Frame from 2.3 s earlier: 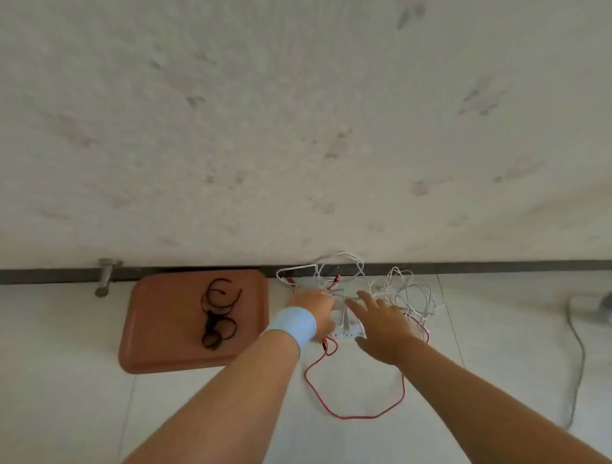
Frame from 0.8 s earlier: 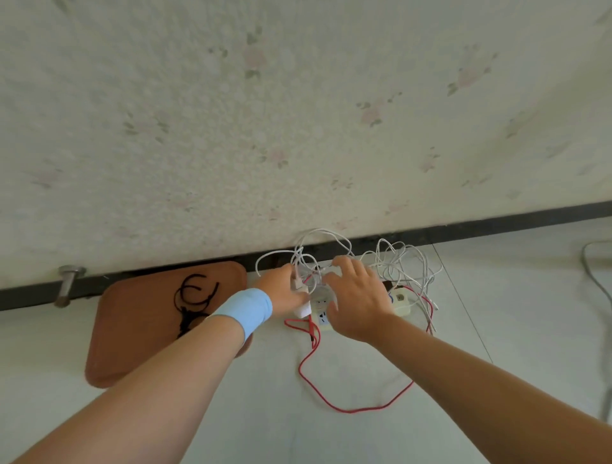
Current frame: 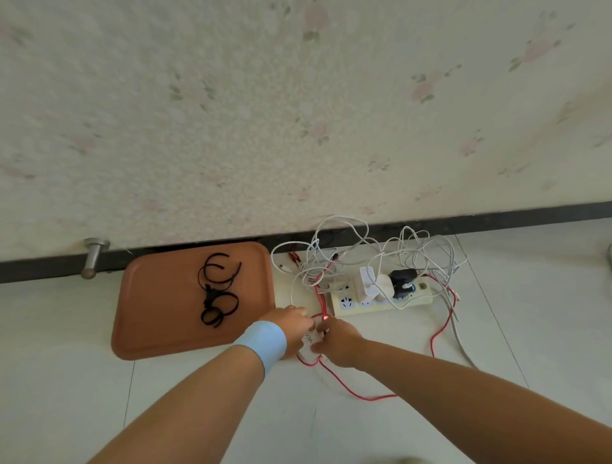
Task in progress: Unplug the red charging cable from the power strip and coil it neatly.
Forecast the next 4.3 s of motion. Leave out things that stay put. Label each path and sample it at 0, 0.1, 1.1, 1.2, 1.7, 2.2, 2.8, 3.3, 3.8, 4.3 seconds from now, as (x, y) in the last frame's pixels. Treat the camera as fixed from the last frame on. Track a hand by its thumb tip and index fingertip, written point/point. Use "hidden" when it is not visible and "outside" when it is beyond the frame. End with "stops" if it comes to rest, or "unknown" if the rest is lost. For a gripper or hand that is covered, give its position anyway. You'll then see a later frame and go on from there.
large white square charger: (366, 284) (366, 284) (374, 285) (376, 286) (357, 277) (321, 292) (331, 352) (329, 363) (341, 359) (341, 359)
left hand: (297, 336)/(309, 324) (300, 333)/(310, 322) (374, 292)/(370, 274) (372, 289)/(370, 277) (360, 291)/(359, 263) (339, 308)/(322, 284) (308, 348)/(316, 330) (323, 302)/(330, 302) (387, 296)/(387, 275) (386, 290)/(379, 281)
right hand: (313, 351)/(316, 337) (319, 346)/(316, 330) (391, 295)/(381, 275) (388, 295)/(380, 274) (398, 280)/(377, 268) (324, 289)/(329, 307) (338, 339)/(325, 334) (344, 342)/(349, 343) (406, 295)/(393, 272) (407, 291)/(399, 280)

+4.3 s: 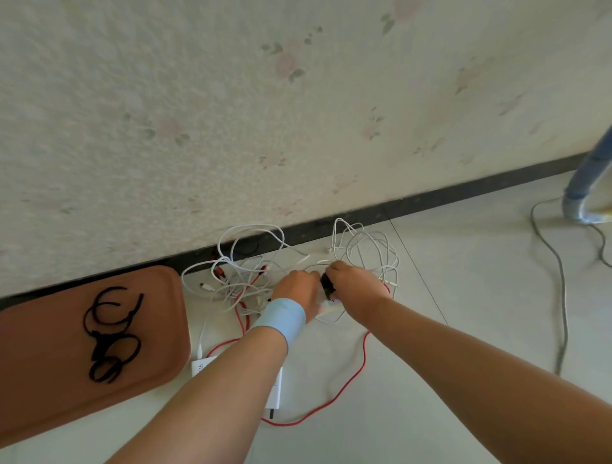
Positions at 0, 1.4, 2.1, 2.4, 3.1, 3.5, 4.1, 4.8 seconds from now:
large black power adapter: (334, 276) (334, 276) (334, 276) (334, 276) (334, 276) (334, 276) (334, 276) (322, 280)
small white rounded charger: hidden (231, 370) hidden hidden hidden (244, 371) stops
small black charger: (327, 284) (327, 284) (327, 284) (327, 284) (339, 280) (311, 298) (282, 328) (282, 328)
left hand: (317, 294)/(311, 285) (221, 357)/(234, 344) (284, 305)/(297, 293) (317, 289)/(326, 279) (308, 291)/(335, 272) (292, 283)/(298, 276) (234, 327)/(244, 308) (295, 292)/(309, 280)
right hand: (341, 291)/(332, 281) (242, 362)/(234, 355) (312, 298)/(300, 306) (343, 280)/(345, 276) (334, 282)/(342, 290) (303, 305)/(320, 302) (265, 338)/(258, 329) (335, 286)/(320, 265)

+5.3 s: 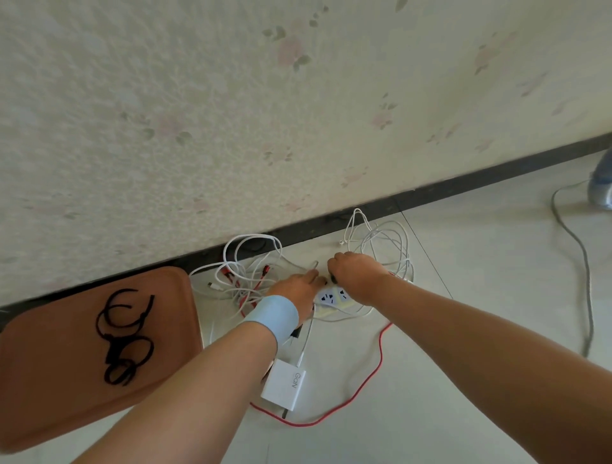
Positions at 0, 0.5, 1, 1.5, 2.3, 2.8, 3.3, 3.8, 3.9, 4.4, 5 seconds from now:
red charging cable: (330, 413) (330, 413) (347, 413) (351, 414) (380, 418) (363, 405) (391, 417) (378, 402) (384, 398) (381, 393) (336, 358)
large black power adapter: (334, 277) (330, 268) (333, 283) (337, 292) (327, 291) (328, 283) (331, 293) (321, 271) (312, 271) (312, 281) (283, 250)
tangled white cable: (379, 244) (379, 244) (379, 244) (387, 260) (360, 255) (357, 249) (352, 247) (355, 237) (354, 240) (349, 236) (344, 257)
left hand: (309, 302)/(323, 276) (309, 293)/(320, 272) (316, 290)/(337, 261) (319, 287)/(330, 277) (316, 284)/(325, 274) (322, 282)/(320, 261) (307, 267)/(314, 251) (333, 282)/(324, 278) (328, 281)/(317, 282) (303, 269)/(306, 283) (275, 257)/(295, 226)
right hand: (349, 277)/(337, 266) (320, 275)/(320, 265) (346, 285)/(328, 269) (414, 303)/(413, 313) (385, 303)/(365, 305) (334, 279)/(350, 293) (342, 288)/(350, 301) (348, 249)/(347, 277) (346, 254)/(359, 268) (326, 279)/(318, 254) (292, 254)/(295, 260)

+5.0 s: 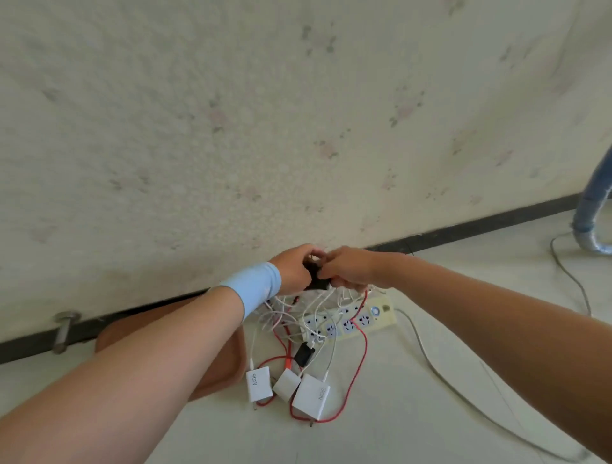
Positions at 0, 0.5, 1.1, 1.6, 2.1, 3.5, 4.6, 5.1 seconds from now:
red charging cable: (356, 375) (326, 393) outside outside outside (57, 230) (64, 237) outside
large black power adapter: (316, 275) (210, 262) outside outside (256, 405) (247, 267) (291, 339) (306, 362)
left hand: (309, 280)/(324, 258) (221, 284)/(217, 247) outside outside/(39, 341) unknown
right hand: (322, 278)/(324, 283) (253, 270)/(267, 278) (3, 147)/(1, 243) unknown

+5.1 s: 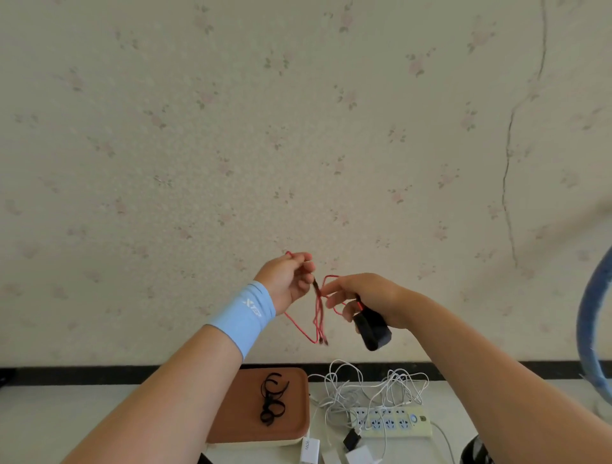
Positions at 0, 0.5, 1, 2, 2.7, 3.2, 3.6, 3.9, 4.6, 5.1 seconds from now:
red charging cable: (318, 306) (319, 311) (302, 312) (304, 280) (323, 281) (337, 276) (323, 277) (315, 282) (309, 304) (298, 284)
large black power adapter: (372, 328) (369, 338) (376, 350) (393, 324) (381, 338) (397, 341) (386, 352) (390, 360) (396, 359) (399, 347)
left hand: (303, 260)/(311, 259) (296, 264)/(297, 251) (274, 291)/(275, 302) (307, 287)/(299, 302) (310, 264)/(315, 267) (305, 250)/(312, 253) (278, 245)/(277, 250) (266, 235)/(259, 245) (274, 265)/(265, 283) (262, 249)/(247, 257)
right hand: (335, 282)/(324, 297) (328, 294)/(310, 309) (329, 313)/(321, 329) (355, 275)/(348, 282) (322, 268)/(327, 294) (352, 303)/(335, 303) (335, 308)/(319, 310) (324, 322)/(316, 338) (345, 331)/(330, 338) (323, 319)/(319, 329)

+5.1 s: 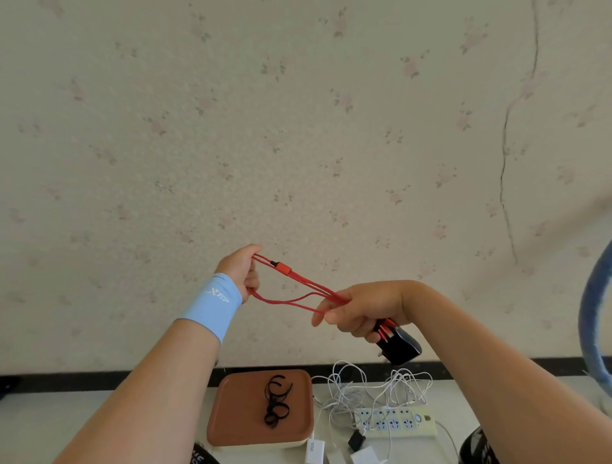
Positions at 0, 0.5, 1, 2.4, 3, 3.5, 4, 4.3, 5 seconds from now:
red charging cable: (298, 285) (298, 304) (318, 294) (326, 263) (306, 276) (317, 312) (317, 282) (327, 277) (334, 308)
large black power adapter: (399, 345) (398, 344) (397, 332) (369, 353) (363, 354) (392, 347) (382, 346) (373, 359) (387, 364)
left hand: (262, 251)/(247, 260) (263, 283)/(250, 301) (329, 299)/(328, 311) (310, 255)/(315, 261) (265, 241)/(285, 248) (313, 293)/(312, 261) (312, 250)/(309, 271) (320, 246)/(321, 270) (335, 317)/(330, 324)
right hand: (324, 320)/(320, 329) (338, 321)/(332, 326) (353, 292)/(355, 296) (308, 291)/(322, 302) (310, 293)/(325, 310) (340, 299)/(343, 313) (321, 274)/(327, 303) (310, 309)/(311, 321) (335, 318)/(336, 328)

